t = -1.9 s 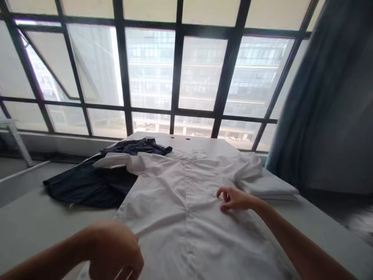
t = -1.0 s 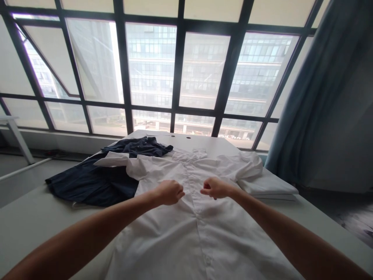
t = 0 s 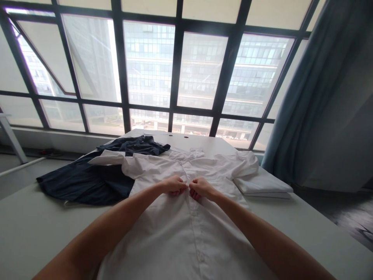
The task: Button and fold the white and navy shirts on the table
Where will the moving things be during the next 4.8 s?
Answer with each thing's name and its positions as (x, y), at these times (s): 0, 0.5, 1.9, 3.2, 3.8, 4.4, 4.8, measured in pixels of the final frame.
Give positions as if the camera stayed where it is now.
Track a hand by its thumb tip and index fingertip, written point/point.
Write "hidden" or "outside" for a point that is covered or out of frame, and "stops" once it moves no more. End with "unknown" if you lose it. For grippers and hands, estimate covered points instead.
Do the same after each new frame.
white button-up shirt: (191, 213) (192, 215) (192, 216) (190, 206) stops
left hand: (190, 188)/(183, 191) (190, 188)/(184, 193) (190, 188)/(184, 192) (183, 177)/(184, 178) (185, 176)/(183, 177) (188, 172)/(184, 178) (186, 173)/(185, 178)
right hand: (189, 186)/(190, 192) (189, 189)/(189, 191) (188, 188)/(190, 190) (183, 173)/(188, 177) (187, 174)/(188, 176) stops

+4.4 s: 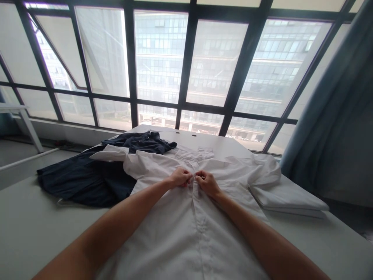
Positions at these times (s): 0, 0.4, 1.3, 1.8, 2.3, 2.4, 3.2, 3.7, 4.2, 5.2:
white button-up shirt: (196, 213) (196, 214) (197, 214) (198, 214) (197, 214) (198, 214) (191, 221) (191, 210) stops
left hand: (195, 175)/(191, 181) (193, 176)/(191, 181) (192, 176)/(190, 180) (192, 175)/(192, 179) (194, 175)/(192, 180) (193, 175)/(193, 179) (186, 186)/(184, 184) (179, 163)/(184, 160) (180, 162)/(183, 161) (179, 156)/(177, 155)
right hand: (196, 177)/(194, 177) (194, 175)/(194, 178) (193, 176)/(193, 178) (194, 176)/(194, 179) (196, 175)/(197, 180) (196, 175)/(198, 180) (197, 175)/(202, 181) (196, 165)/(193, 162) (199, 157)/(200, 161) (196, 156)/(196, 156)

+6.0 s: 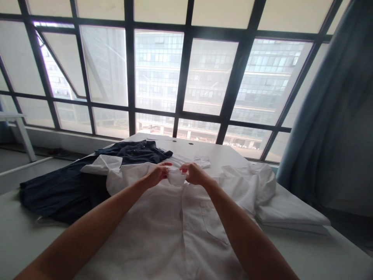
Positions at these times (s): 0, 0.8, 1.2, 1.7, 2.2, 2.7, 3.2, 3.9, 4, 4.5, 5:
left hand: (172, 169)/(172, 165) (173, 182)/(178, 178) (173, 180)/(175, 184) (177, 181)/(176, 185) (174, 175)/(174, 178) (170, 174)/(171, 178) (171, 173)/(173, 176) (167, 175)/(169, 172) (168, 175)/(171, 175) (178, 173)/(180, 167) (185, 186)/(190, 188)
right hand: (182, 175)/(179, 174) (187, 170)/(184, 171) (186, 170)/(186, 174) (190, 169)/(190, 172) (179, 170)/(181, 173) (177, 171)/(182, 174) (180, 179)/(180, 178) (200, 176)/(196, 172) (202, 175)/(197, 173) (199, 171)/(196, 164) (192, 169)/(190, 164)

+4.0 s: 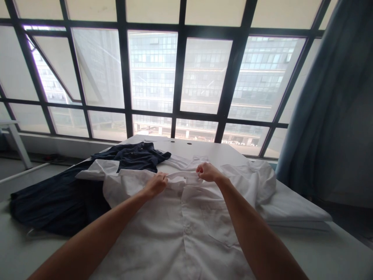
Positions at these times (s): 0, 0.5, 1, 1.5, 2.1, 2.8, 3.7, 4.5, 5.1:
left hand: (166, 178)/(170, 177) (176, 175)/(178, 169) (184, 188)/(189, 190) (186, 195)/(191, 195) (187, 190)/(184, 191) (191, 195)/(187, 192) (190, 191)/(180, 193) (187, 186)/(183, 190) (186, 186)/(182, 194)
right hand: (201, 176)/(196, 174) (198, 172)/(195, 165) (190, 171)/(188, 165) (193, 171)/(192, 163) (190, 168)/(192, 162) (186, 173)/(187, 172) (185, 170)/(182, 167) (192, 175)/(185, 166) (184, 170)/(187, 172)

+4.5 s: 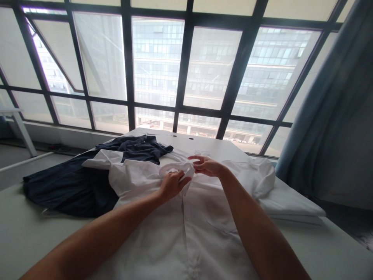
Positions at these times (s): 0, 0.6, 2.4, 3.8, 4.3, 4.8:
white button-up shirt: (186, 222) (186, 223) (185, 215) (183, 218) (180, 231) (179, 241)
left hand: (189, 177)/(185, 182) (189, 177)/(184, 184) (170, 156)/(165, 159) (137, 162)/(132, 157) unknown
right hand: (194, 168)/(188, 159) (187, 162)/(189, 164) (197, 158)/(198, 157) (200, 192)/(202, 185) (211, 202)/(210, 193) (223, 184)/(208, 188)

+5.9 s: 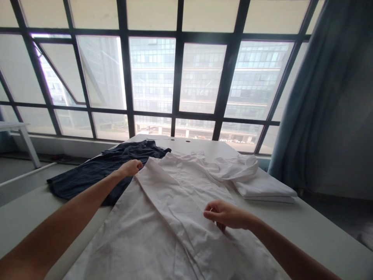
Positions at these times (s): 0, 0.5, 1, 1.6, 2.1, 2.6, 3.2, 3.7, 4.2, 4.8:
white button-up shirt: (178, 216) (178, 202) (177, 202) (178, 197) (176, 204) (176, 203) (175, 205) (173, 208) (171, 212) (175, 205)
right hand: (201, 217)/(208, 221) (206, 221)/(204, 221) (205, 219)/(203, 221) (208, 221)/(199, 214) (210, 223)/(199, 207) (206, 219)/(198, 203) (205, 215)/(201, 203) (202, 212)/(197, 206) (209, 223)/(202, 210) (189, 241)/(180, 213)

